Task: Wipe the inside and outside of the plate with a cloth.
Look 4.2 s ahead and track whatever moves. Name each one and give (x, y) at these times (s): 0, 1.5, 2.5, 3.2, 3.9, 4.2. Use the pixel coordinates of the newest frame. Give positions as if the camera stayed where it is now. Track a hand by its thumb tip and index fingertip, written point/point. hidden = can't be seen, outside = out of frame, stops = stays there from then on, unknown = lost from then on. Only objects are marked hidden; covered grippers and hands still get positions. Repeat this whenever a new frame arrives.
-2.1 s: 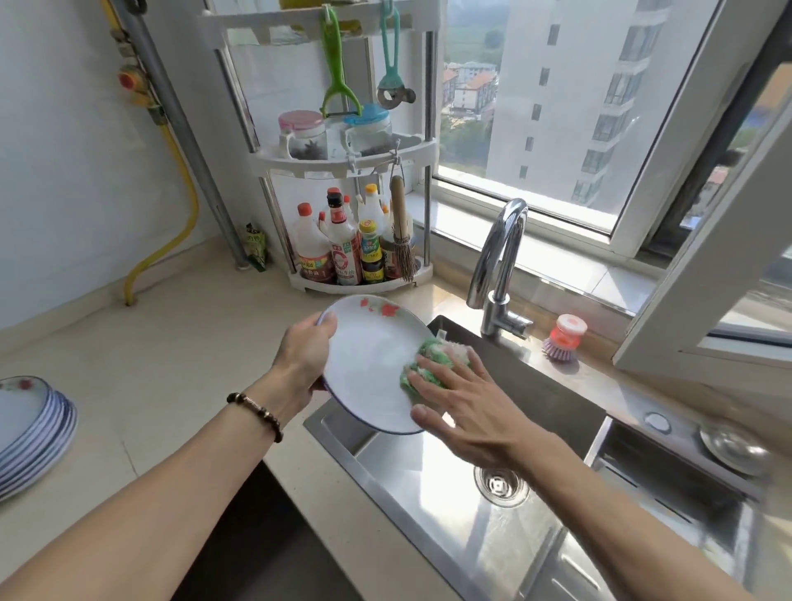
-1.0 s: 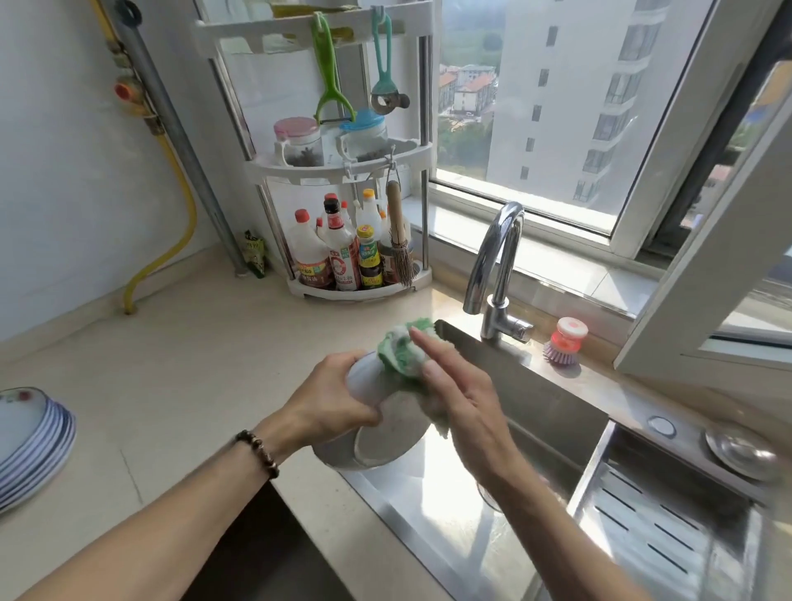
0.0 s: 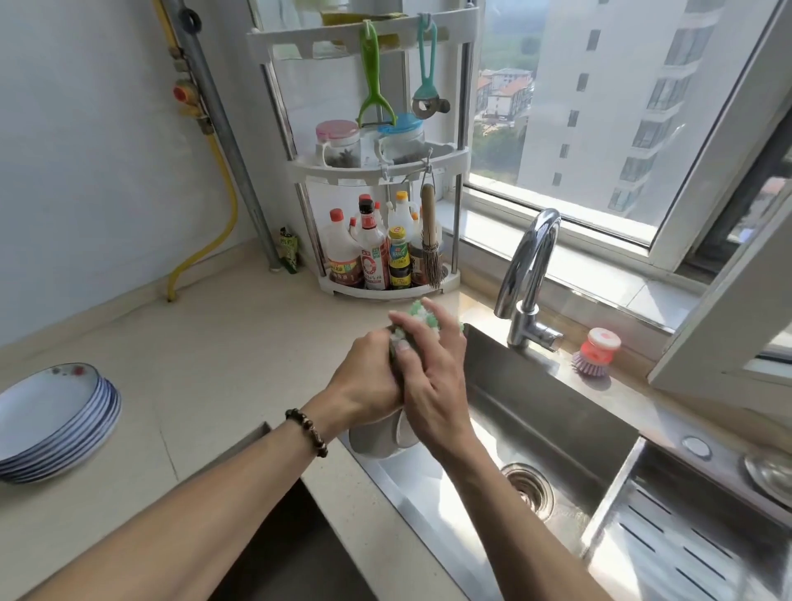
white plate with red flowers: (381, 415) (385, 383) (382, 398) (387, 379) (383, 423) (369, 411)
green and white cloth: (415, 321) (427, 354) (411, 324) (425, 354) (437, 379) (389, 335)
left hand: (427, 379)/(422, 351) (413, 392)/(412, 343) (405, 396)/(409, 358) (404, 393)/(403, 345) (401, 426)/(408, 381) (401, 403)/(398, 364)
right hand: (401, 339)/(386, 316) (433, 310)/(414, 303) (410, 329)/(399, 319) (427, 306)/(418, 285) (418, 324)/(433, 351) (391, 334)/(379, 322)

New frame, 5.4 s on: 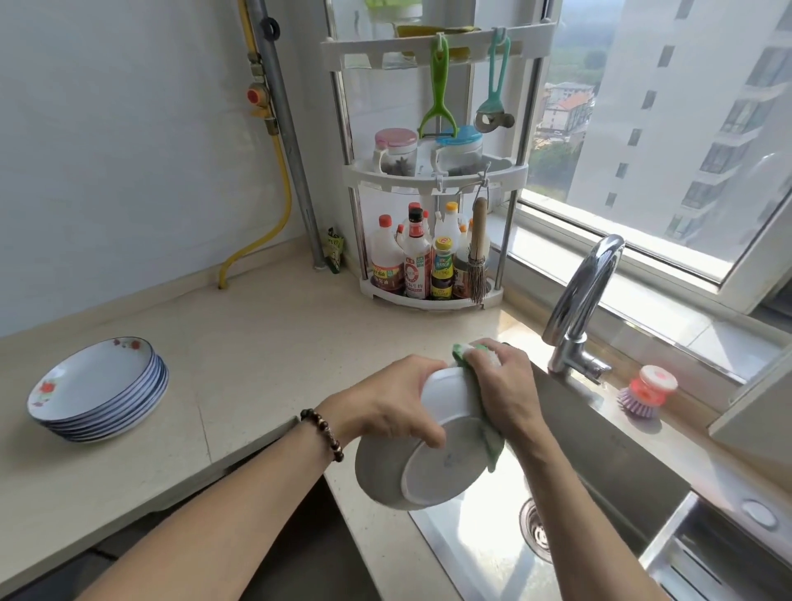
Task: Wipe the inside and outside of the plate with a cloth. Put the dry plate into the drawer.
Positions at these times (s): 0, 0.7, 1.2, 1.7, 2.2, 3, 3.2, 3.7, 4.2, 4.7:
white plate with red flowers: (423, 444) (428, 411) (424, 384) (430, 409) (407, 406) (298, 417) (251, 469) outside outside outside
green and white cloth: (479, 399) (462, 372) (458, 365) (444, 348) (441, 370) (384, 420) (364, 462) (150, 531) outside outside
left hand: (439, 439)/(455, 402) (458, 421)/(451, 367) (436, 377)/(419, 339) (443, 395)/(424, 354) (415, 387)/(399, 353) (310, 393)/(287, 367) (263, 446)/(244, 407) outside/(108, 544) outside outside
right hand: (464, 345)/(466, 370) (465, 342)/(449, 333) (462, 343)/(455, 314) (452, 350)/(451, 309) (444, 380)/(443, 338) (381, 410)/(405, 372) (361, 440)/(375, 409) (148, 485)/(125, 456) outside outside

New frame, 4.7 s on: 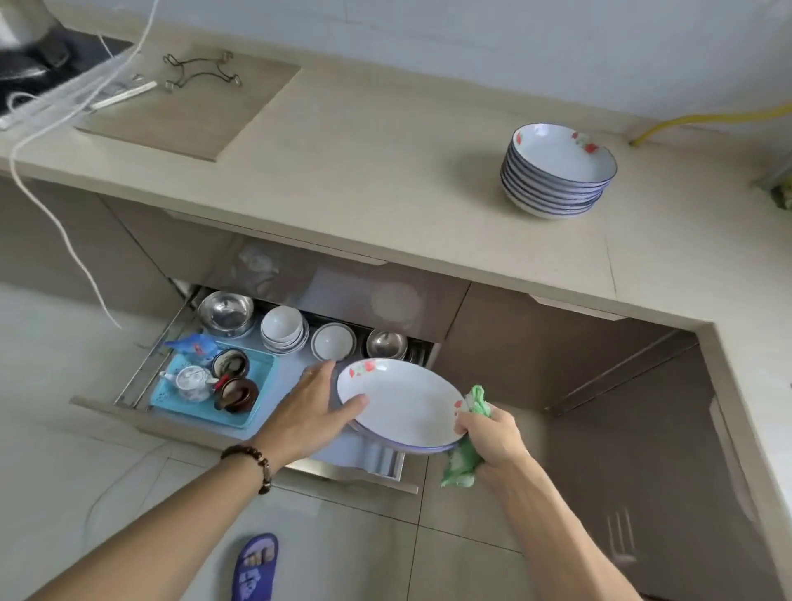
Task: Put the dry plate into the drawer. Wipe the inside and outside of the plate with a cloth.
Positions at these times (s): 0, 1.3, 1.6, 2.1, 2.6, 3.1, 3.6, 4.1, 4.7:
white plate with red flowers: (402, 404) (290, 397) (293, 397) (289, 391) (289, 391) (289, 391) hidden hidden hidden
green and white cloth: (467, 440) (324, 444) (323, 446) (306, 436) (329, 374) (511, 334) (627, 243) (609, 210) (607, 209)
left hand: (368, 393)/(346, 362) (271, 407)/(272, 397) (283, 414)/(276, 395) (280, 413)/(280, 395) (281, 391)/(272, 380) (431, 323)/(406, 309) (533, 193)/(504, 175) (531, 160)/(512, 152) (526, 151)/(519, 134)
right hand: (461, 433)/(453, 417) (325, 430)/(334, 427) (327, 428)/(337, 424) (308, 423)/(319, 416) (313, 359)/(335, 358) (497, 293)/(517, 304) (626, 201)/(632, 210) (590, 171)/(604, 185) (591, 184)/(598, 185)

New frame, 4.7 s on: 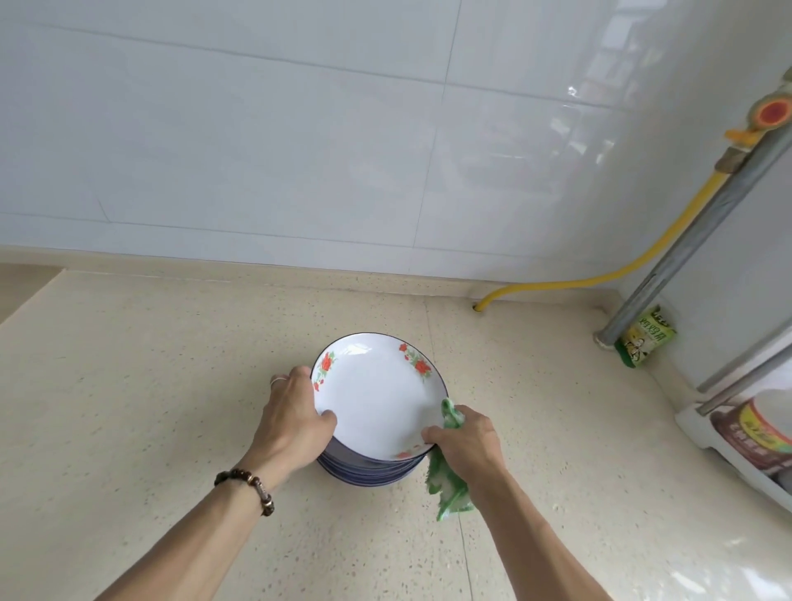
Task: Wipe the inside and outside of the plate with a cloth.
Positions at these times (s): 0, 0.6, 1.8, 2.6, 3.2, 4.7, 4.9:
green and white cloth: (449, 466) outside outside outside outside hidden outside
white plate with red flowers: (379, 397) (600, 507) outside outside outside outside outside
left hand: (325, 411)/(317, 380) (523, 515)/(503, 456) outside outside outside outside outside
right hand: (422, 432)/(435, 422) (688, 590)/(676, 572) outside outside outside unknown

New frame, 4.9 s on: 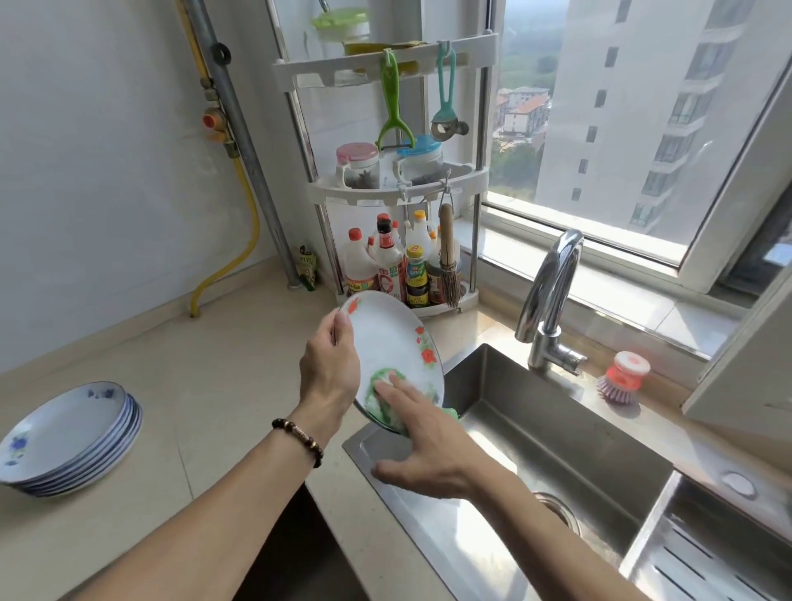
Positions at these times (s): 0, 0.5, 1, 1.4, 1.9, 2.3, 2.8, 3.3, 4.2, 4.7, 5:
green and white cloth: (390, 398) (384, 410) (398, 403) (416, 401) (395, 386) (373, 399) (415, 404) (353, 403) (414, 401) (400, 401) (400, 410)
white plate with red flowers: (391, 361) (391, 370) (390, 368) (385, 367) (372, 349) (375, 366) (380, 384) (364, 366) (376, 379) (370, 369) (369, 378)
left hand: (339, 308)/(354, 308) (326, 321)/(350, 333) (326, 318)/(353, 337) (342, 331)/(350, 339) (322, 322)/(345, 319) (317, 334)/(340, 335) (326, 336)/(358, 360) (304, 353)/(305, 328) (328, 347)/(335, 341) (311, 341)/(330, 330) (312, 345)/(337, 338)
right hand: (373, 465)/(367, 374) (419, 446)/(368, 393) (414, 438)/(376, 389) (419, 427)/(412, 414) (416, 424)/(375, 364) (395, 448)/(351, 389) (421, 446)/(386, 395) (358, 452)/(335, 415) (421, 441)/(399, 405) (428, 435)/(379, 384) (431, 457)/(372, 401)

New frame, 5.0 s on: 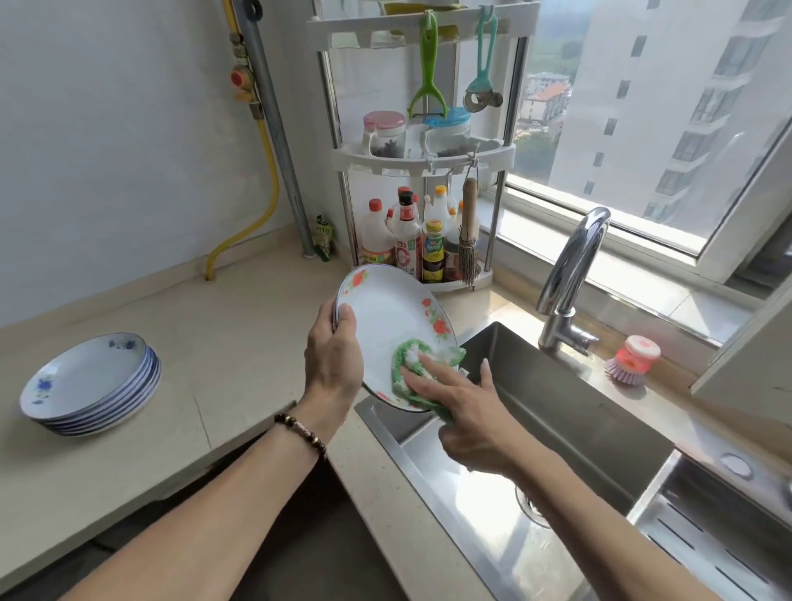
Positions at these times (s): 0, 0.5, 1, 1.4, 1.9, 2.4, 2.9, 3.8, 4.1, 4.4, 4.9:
green and white cloth: (422, 372) (442, 359) (442, 384) (425, 367) (458, 399) (487, 390) (474, 401) (456, 416) (478, 386) (481, 393) (489, 378)
white plate with red flowers: (396, 337) (403, 353) (393, 366) (420, 406) (420, 365) (439, 387) (429, 408) (412, 411) (428, 396) (428, 420) (448, 385)
left hand: (345, 300)/(369, 296) (349, 301)/(377, 303) (338, 303)/(366, 311) (379, 327)/(407, 338) (371, 316)/(396, 339) (413, 414)/(436, 398) (452, 413)/(449, 365) (435, 417)/(435, 372) (444, 413)/(452, 359) (451, 430)/(460, 381) (470, 396)/(468, 345)
right hand: (449, 417)/(396, 361) (456, 390)/(413, 348) (451, 410)/(413, 367) (444, 394)/(397, 343) (474, 429)/(444, 412) (483, 394)/(461, 372) (483, 346)/(467, 323) (472, 340)/(452, 325) (495, 316)/(463, 338) (474, 319)/(481, 352) (506, 310)/(480, 320)

